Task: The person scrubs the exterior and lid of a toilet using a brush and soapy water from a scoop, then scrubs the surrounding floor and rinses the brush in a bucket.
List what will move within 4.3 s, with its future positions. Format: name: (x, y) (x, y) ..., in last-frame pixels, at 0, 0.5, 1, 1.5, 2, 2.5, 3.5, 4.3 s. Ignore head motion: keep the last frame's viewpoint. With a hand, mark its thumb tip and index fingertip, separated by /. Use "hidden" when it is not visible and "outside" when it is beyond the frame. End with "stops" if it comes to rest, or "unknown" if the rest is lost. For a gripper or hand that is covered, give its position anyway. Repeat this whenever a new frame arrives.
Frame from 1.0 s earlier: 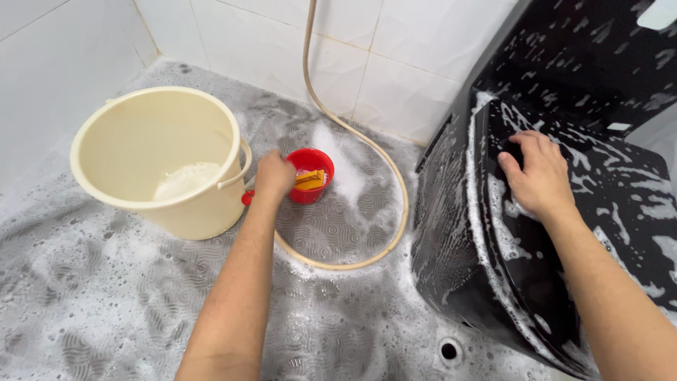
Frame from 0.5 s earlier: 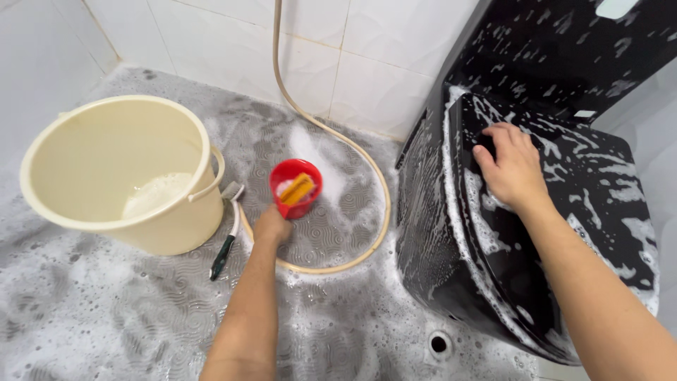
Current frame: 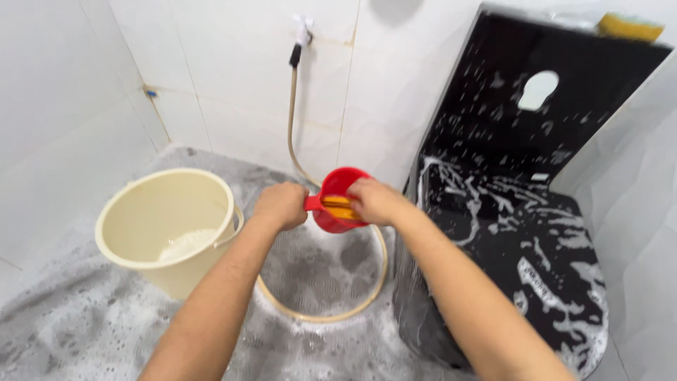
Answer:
red plastic scoop: (342, 200) (376, 156) (424, 70) (368, 115) (318, 139) (299, 210) (235, 214) (89, 320)
orange scrub brush: (340, 207) (389, 151) outside (638, 8) hidden hidden hidden hidden
cream plastic bucket: (171, 231) (171, 231) (171, 231) (171, 231) (171, 231) (171, 231) (163, 292) outside
left hand: (299, 208)/(300, 205) (326, 162)/(328, 160) (373, 91)/(374, 91) (327, 136)/(326, 135) (308, 185)/(300, 186) (287, 253)/(283, 242) (88, 338)/(54, 341) outside
right hand: (354, 206)/(349, 197) (386, 167)/(392, 138) (654, 9)/outside (618, 36)/(648, 0) (312, 164)/(323, 191) (288, 219)/(282, 220) (246, 234)/(250, 236) (148, 334)/(154, 328)

